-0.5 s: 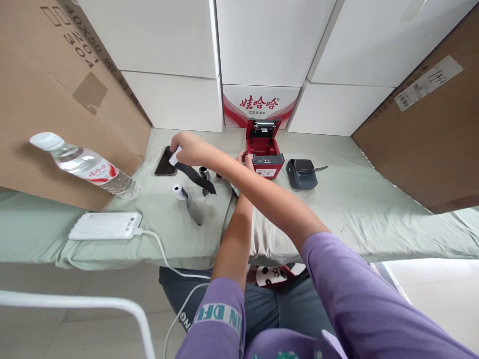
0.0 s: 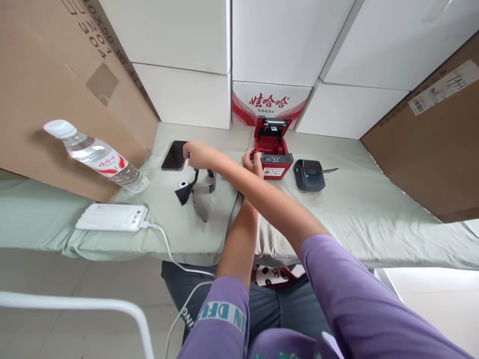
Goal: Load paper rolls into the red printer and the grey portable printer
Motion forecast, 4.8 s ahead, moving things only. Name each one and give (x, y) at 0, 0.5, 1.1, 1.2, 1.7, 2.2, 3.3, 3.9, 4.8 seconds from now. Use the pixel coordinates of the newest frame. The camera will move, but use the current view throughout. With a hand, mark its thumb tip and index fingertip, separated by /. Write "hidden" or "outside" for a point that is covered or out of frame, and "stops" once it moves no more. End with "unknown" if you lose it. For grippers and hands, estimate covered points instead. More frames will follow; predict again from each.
small white paper roll with dark tail: (187, 156) (182, 166) (187, 171) (188, 172) (191, 175) stops
wide white paper roll with grey tail: (183, 187) (183, 187) (176, 180) (173, 169) (286, 142) (274, 139) hidden (271, 152) hidden
right hand: (196, 162)/(185, 162) (194, 172)/(182, 173) (178, 184)/(173, 181) (178, 173)/(172, 166) (279, 145)/(283, 136) (274, 144)/(273, 137) (262, 149)/(262, 145) (274, 122)/(270, 123) (276, 140)/(277, 153)

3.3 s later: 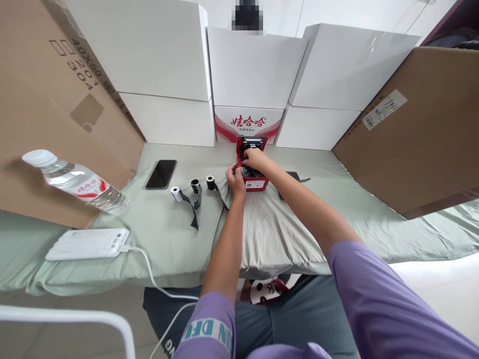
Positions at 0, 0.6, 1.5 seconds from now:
right hand: (244, 163)/(244, 160) (251, 140)/(248, 141) (254, 155)/(256, 167)

